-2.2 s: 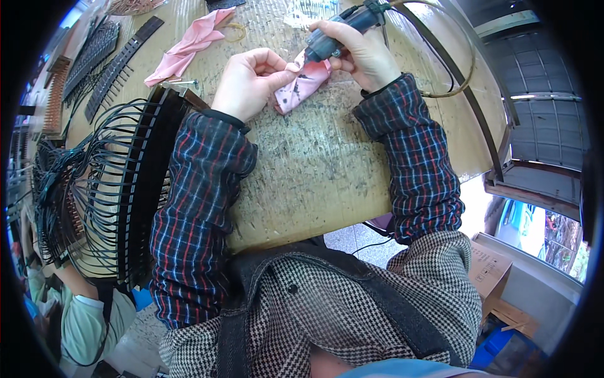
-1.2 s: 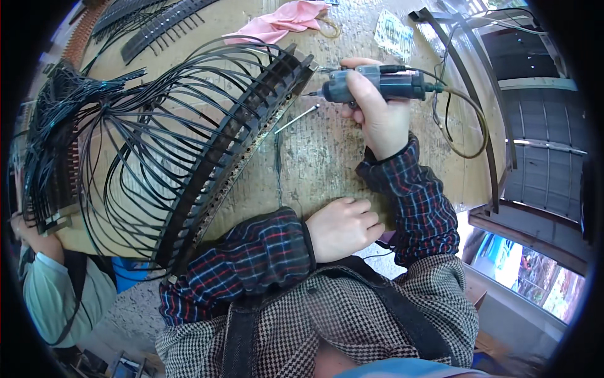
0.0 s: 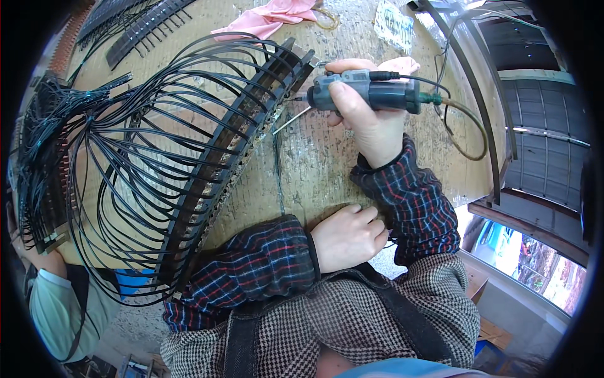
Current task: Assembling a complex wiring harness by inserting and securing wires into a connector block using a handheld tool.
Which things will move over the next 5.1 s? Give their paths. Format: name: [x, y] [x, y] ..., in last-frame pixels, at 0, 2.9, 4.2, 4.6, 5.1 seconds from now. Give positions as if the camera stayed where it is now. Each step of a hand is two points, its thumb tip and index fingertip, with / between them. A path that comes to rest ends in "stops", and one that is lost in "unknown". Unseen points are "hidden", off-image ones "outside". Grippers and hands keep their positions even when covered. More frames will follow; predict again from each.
handheld dispensing tool with green cap and hose: [363, 94] [362, 92] [354, 101] [355, 101] [348, 108]
right hand: [330, 87]/[332, 70] [330, 85]/[332, 68] [315, 102]/[320, 83] [318, 102]/[321, 82] [308, 115]/[314, 92]

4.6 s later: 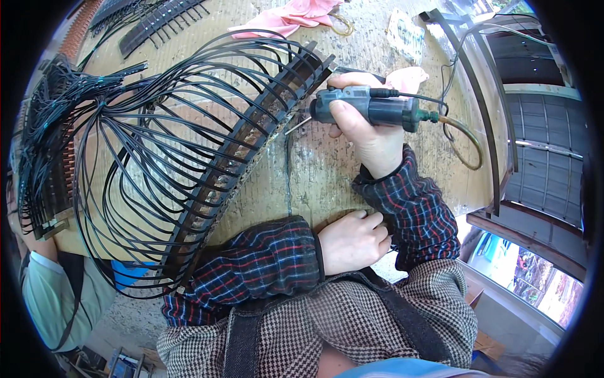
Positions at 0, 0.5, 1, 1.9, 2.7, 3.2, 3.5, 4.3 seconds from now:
handheld dispensing tool with green cap and hose: [364, 109] [358, 115] [359, 116] [377, 77] [375, 92] [373, 91] [365, 93] [366, 94]
long connector block with looped black wires: [239, 152] [239, 152] [239, 152] [239, 152] [268, 120] stops
right hand: [328, 107]/[333, 87] [318, 119]/[325, 96] [319, 122]/[325, 97] [359, 75]/[355, 59] [345, 88]/[351, 73] [343, 87]/[347, 76] [335, 91]/[339, 77] [334, 92]/[338, 78]

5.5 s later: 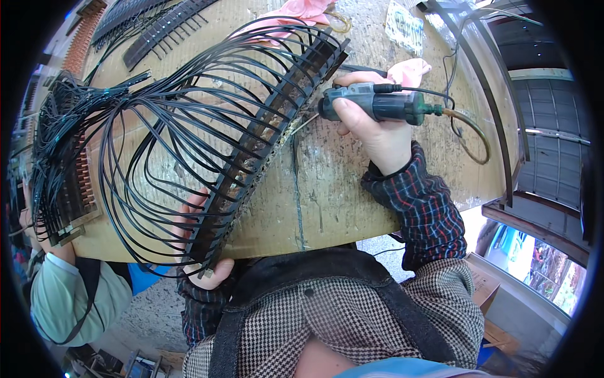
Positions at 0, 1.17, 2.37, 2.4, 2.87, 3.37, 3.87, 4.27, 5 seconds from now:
handheld dispensing tool with green cap and hose: [372, 104] hidden [371, 114] [371, 114] [367, 112] [371, 115] [364, 118] [365, 119] [369, 115]
long connector block with looped black wires: [260, 139] [258, 141] [266, 138] [267, 138] [265, 137] hidden hidden hidden [269, 130]
left hand: [230, 262]/[191, 211] [231, 262]/[190, 209] [245, 260]/[202, 212] [245, 260]/[202, 212] [238, 259]/[210, 217] unknown

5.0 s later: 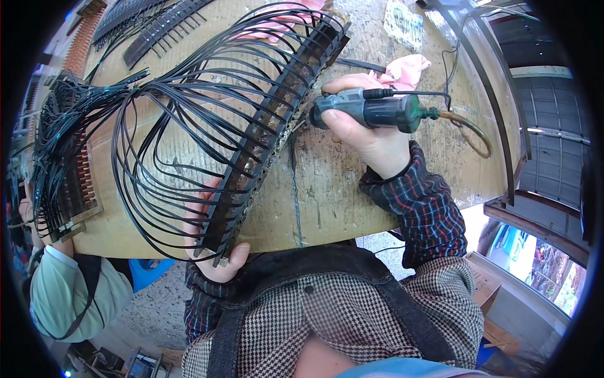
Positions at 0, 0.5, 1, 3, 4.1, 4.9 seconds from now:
long connector block with looped black wires: [266, 125] [266, 125] [266, 124] [273, 120] [274, 120] [277, 113]
left hand: [247, 248]/[201, 195] [247, 248]/[204, 195] [248, 246]/[203, 196] [252, 236]/[204, 198] [252, 235]/[207, 197] [257, 227]/[212, 187]

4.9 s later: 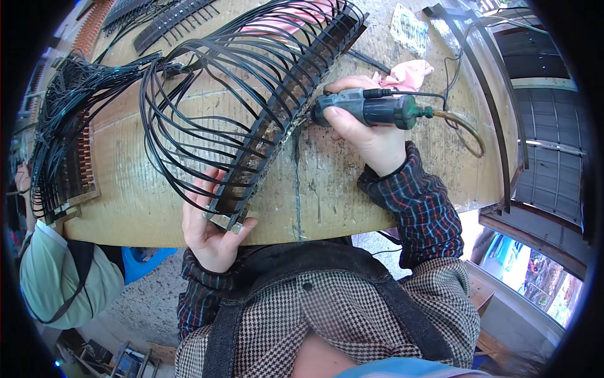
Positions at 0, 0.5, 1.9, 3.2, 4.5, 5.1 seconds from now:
handheld dispensing tool with green cap and hose: [364, 109] [367, 109] [361, 117] [362, 117] [356, 125] [355, 127]
left hand: [255, 220]/[212, 178] [256, 218]/[214, 177] [255, 220]/[213, 178] [256, 210]/[226, 171] [263, 211]/[222, 167] [265, 208]/[225, 162]
right hand: [325, 115]/[329, 93] [327, 115]/[332, 93] [318, 128]/[323, 101] [323, 127]/[328, 100] [315, 140]/[317, 109] [312, 141]/[316, 112]

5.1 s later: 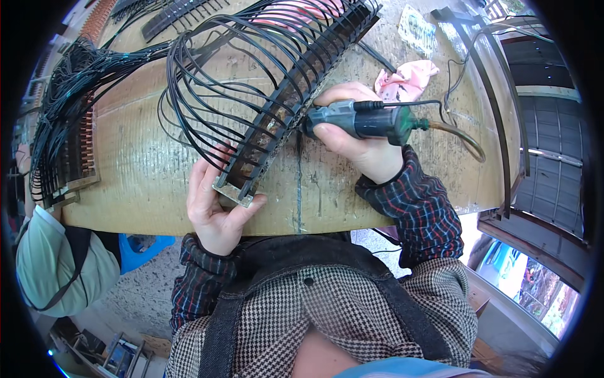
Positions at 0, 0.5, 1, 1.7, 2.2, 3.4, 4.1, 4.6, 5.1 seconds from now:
handheld dispensing tool with green cap and hose: [358, 122] [360, 123] [352, 131] [358, 133] hidden [347, 148] [346, 154] [344, 155] [341, 156]
left hand: [264, 200]/[226, 152] [264, 200]/[224, 151] [265, 200]/[222, 149] [270, 194]/[230, 143] [269, 192]/[230, 142] stops
right hand: [315, 134]/[320, 105] [318, 135]/[323, 102] [310, 147]/[312, 114] [314, 146]/[318, 112] unknown

